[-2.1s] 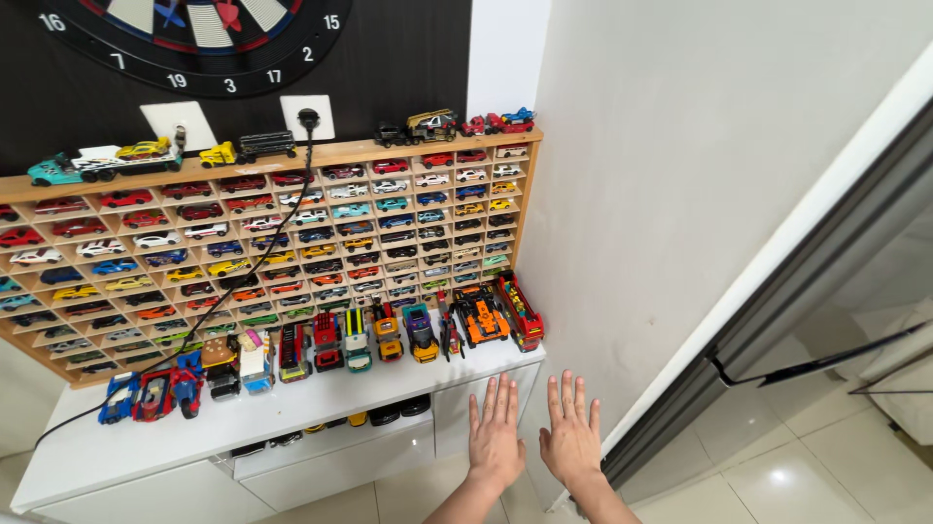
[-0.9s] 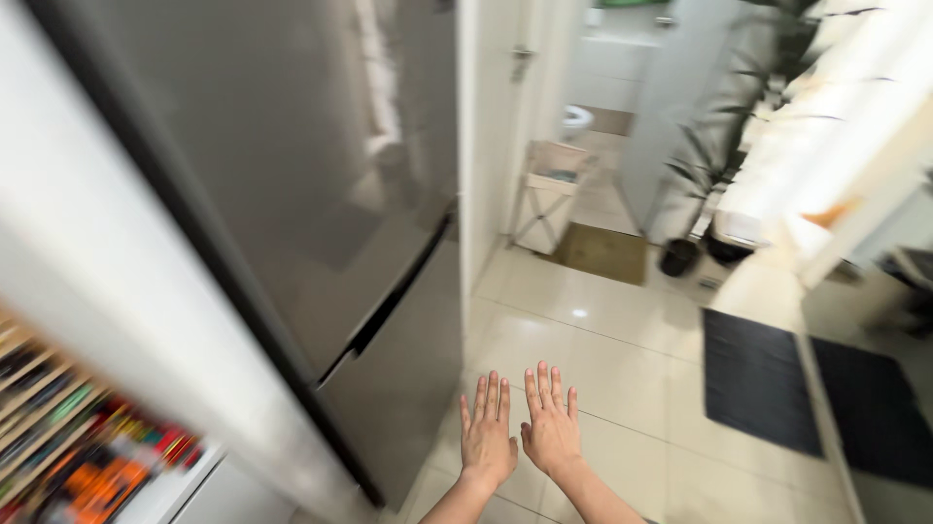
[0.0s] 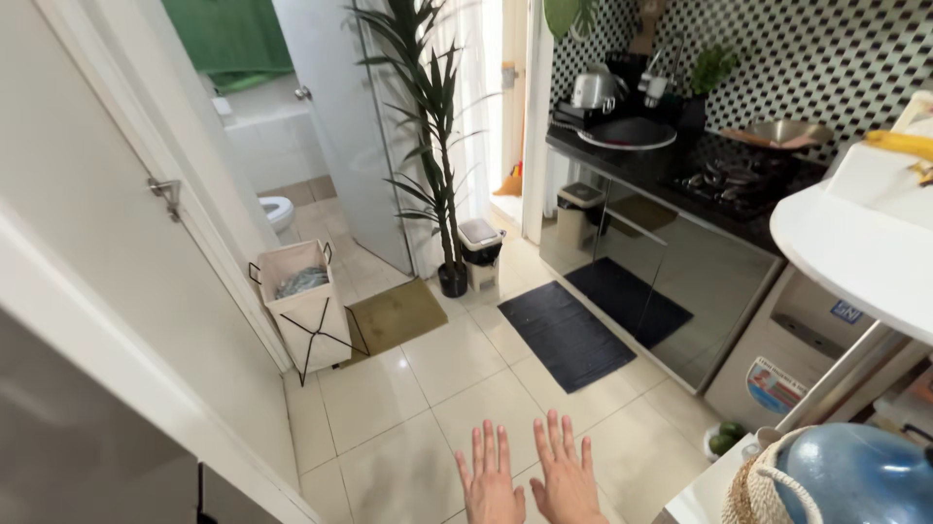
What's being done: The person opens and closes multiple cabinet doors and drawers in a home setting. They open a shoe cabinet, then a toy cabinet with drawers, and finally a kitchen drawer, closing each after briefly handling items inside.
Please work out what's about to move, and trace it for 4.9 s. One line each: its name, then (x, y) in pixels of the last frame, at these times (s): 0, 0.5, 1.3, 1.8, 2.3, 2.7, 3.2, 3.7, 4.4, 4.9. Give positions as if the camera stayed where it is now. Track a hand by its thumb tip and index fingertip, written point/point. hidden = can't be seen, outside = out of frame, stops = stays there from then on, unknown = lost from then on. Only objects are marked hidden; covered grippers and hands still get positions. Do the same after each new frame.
left hand: (521, 493)/(496, 430) (540, 376)/(529, 328) (585, 303)/(599, 269) (650, 308)/(675, 276) (703, 340)/(741, 316) (695, 356)/(747, 354) (648, 355)/(692, 373) (625, 417)/(659, 430) (702, 459)/(684, 482) (710, 455)/(701, 487)
right hand: (536, 487)/(541, 421) (550, 379)/(557, 332) (596, 315)/(624, 287) (661, 323)/(698, 299) (702, 353)/(753, 338) (690, 375)/(744, 383) (627, 381)/(668, 403) (617, 420)/(644, 447) (643, 522)/(650, 514) outside

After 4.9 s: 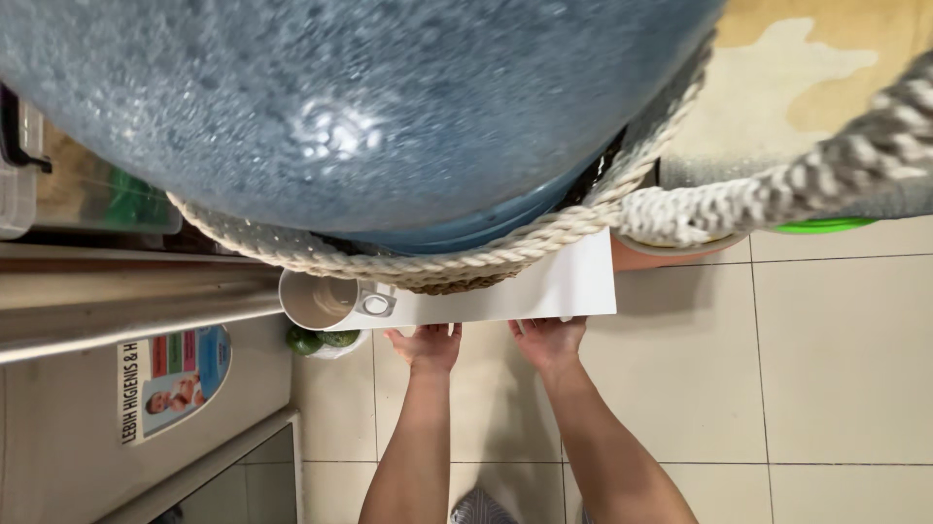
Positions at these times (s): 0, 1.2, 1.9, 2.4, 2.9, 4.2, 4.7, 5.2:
plastic bag of yellow and green tea packets: hidden (437, 332) (449, 334) (451, 335) (455, 357) (485, 407) (468, 369) (458, 351)
left hand: (381, 328)/(427, 300) (375, 449)/(369, 441) (425, 331)/(411, 328) (424, 349)/(424, 349) (428, 384)/(428, 382) (483, 383)/(470, 360) (469, 355)/(475, 391) (459, 341)/(483, 360)
right hand: (583, 296)/(542, 288) (480, 459)/(474, 471) (467, 334)/(469, 334) (477, 346)/(478, 346) (481, 394)/(481, 391) (487, 374)/(489, 371) (497, 347)/(485, 341) (503, 397)/(493, 401)

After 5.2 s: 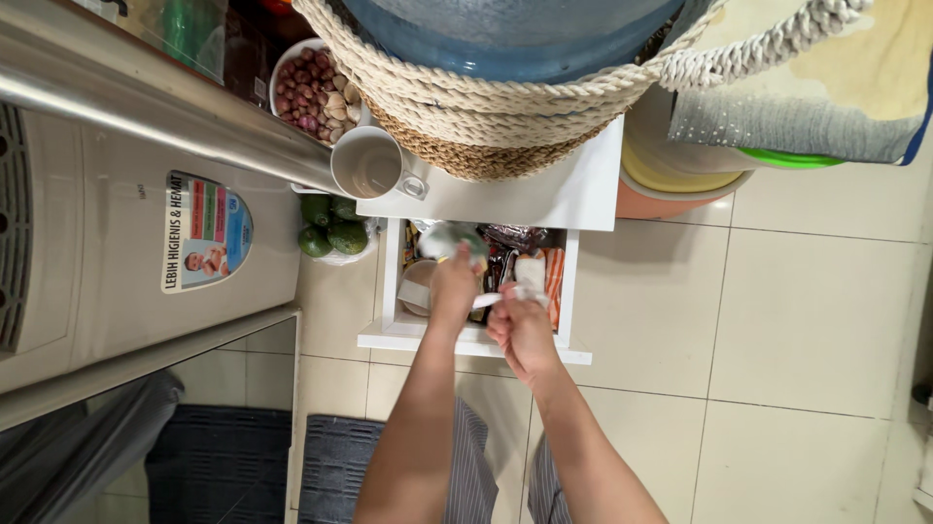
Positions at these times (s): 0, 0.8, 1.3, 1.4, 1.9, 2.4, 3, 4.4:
plastic bag of yellow and green tea packets: (466, 256) (504, 318) (504, 304) (502, 305) (497, 316) (502, 307) (469, 253) (479, 253)
left hand: (470, 246)/(487, 268) (493, 293)/(489, 279) (496, 277)/(504, 255) (492, 275)/(495, 250) (490, 284)/(486, 275) (488, 283)/(474, 268) (477, 271)/(468, 246) (483, 273)/(482, 232)
right hand: (507, 290)/(497, 292) (504, 279)/(501, 270) (506, 281)/(500, 268) (505, 279)/(501, 268) (501, 285)/(498, 279) (508, 273)/(512, 277) (489, 272)/(501, 240) (490, 286)/(494, 270)

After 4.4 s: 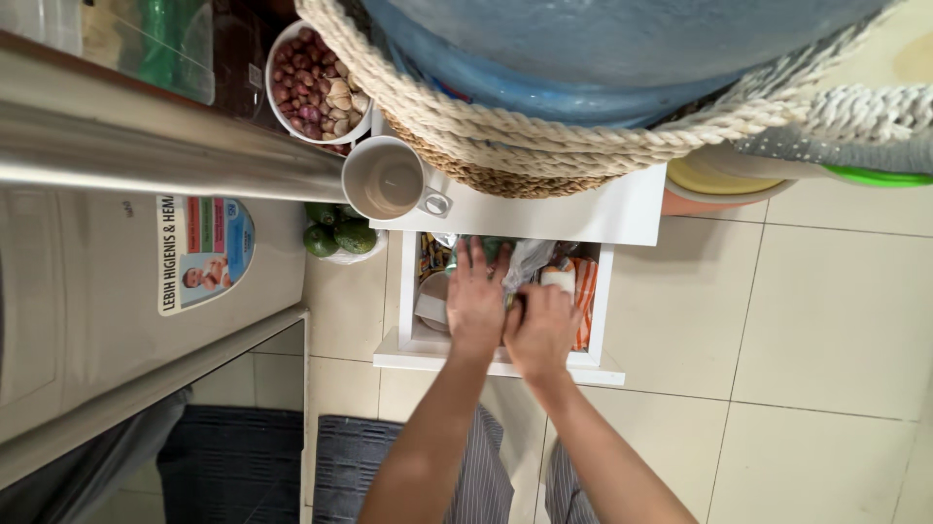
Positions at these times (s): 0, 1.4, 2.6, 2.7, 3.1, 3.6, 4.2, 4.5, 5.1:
plastic bag of yellow and green tea packets: (500, 262) (532, 328) (545, 351) (541, 349) (525, 337) (521, 342) (526, 344) (522, 348) (523, 325)
left hand: (506, 286)/(505, 242) (507, 335)/(485, 325) (520, 308)/(518, 291) (520, 305)/(514, 286) (508, 299)/(495, 271) (509, 291)/(515, 283) (514, 288)/(513, 280) (511, 296)/(513, 286) (515, 300)/(512, 286)
right hand: (514, 303)/(519, 285) (545, 356)/(529, 349) (530, 310)/(523, 299) (534, 299)/(524, 296) (533, 294)/(540, 281) (521, 303)/(540, 273) (528, 297)/(523, 292) (532, 304)/(527, 301) (554, 288)/(553, 255)

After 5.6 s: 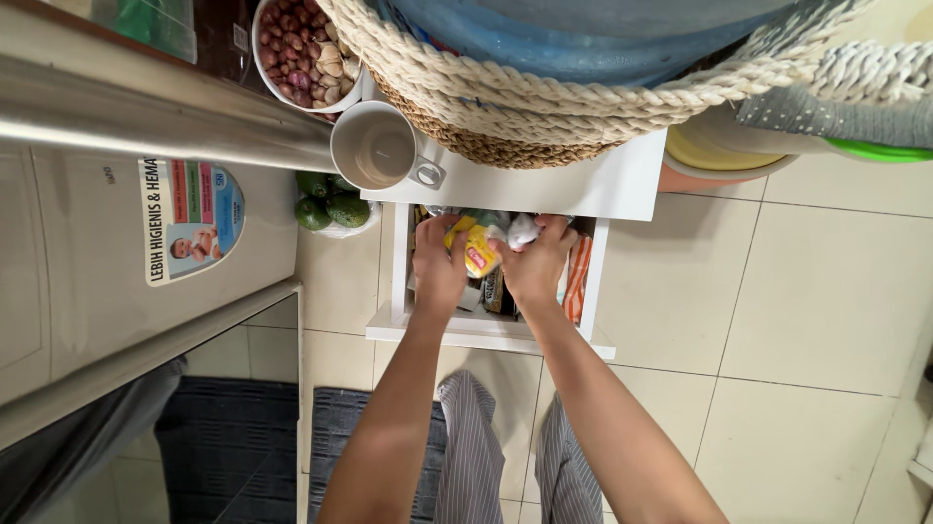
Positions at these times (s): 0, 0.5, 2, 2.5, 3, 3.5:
white drawer: (494, 284) (494, 284) (495, 284) (498, 258) (502, 233) hidden
left hand: (468, 234)/(452, 214) (493, 270)/(483, 222) (492, 348)/(500, 298) (483, 299)/(496, 254) (499, 307)/(488, 251) (511, 275)/(482, 217)
right hand: (499, 241)/(540, 221) (492, 272)/(494, 227) (542, 353)/(513, 311) (543, 309)/(521, 268) (546, 320)/(559, 262) (544, 279)/(578, 218)

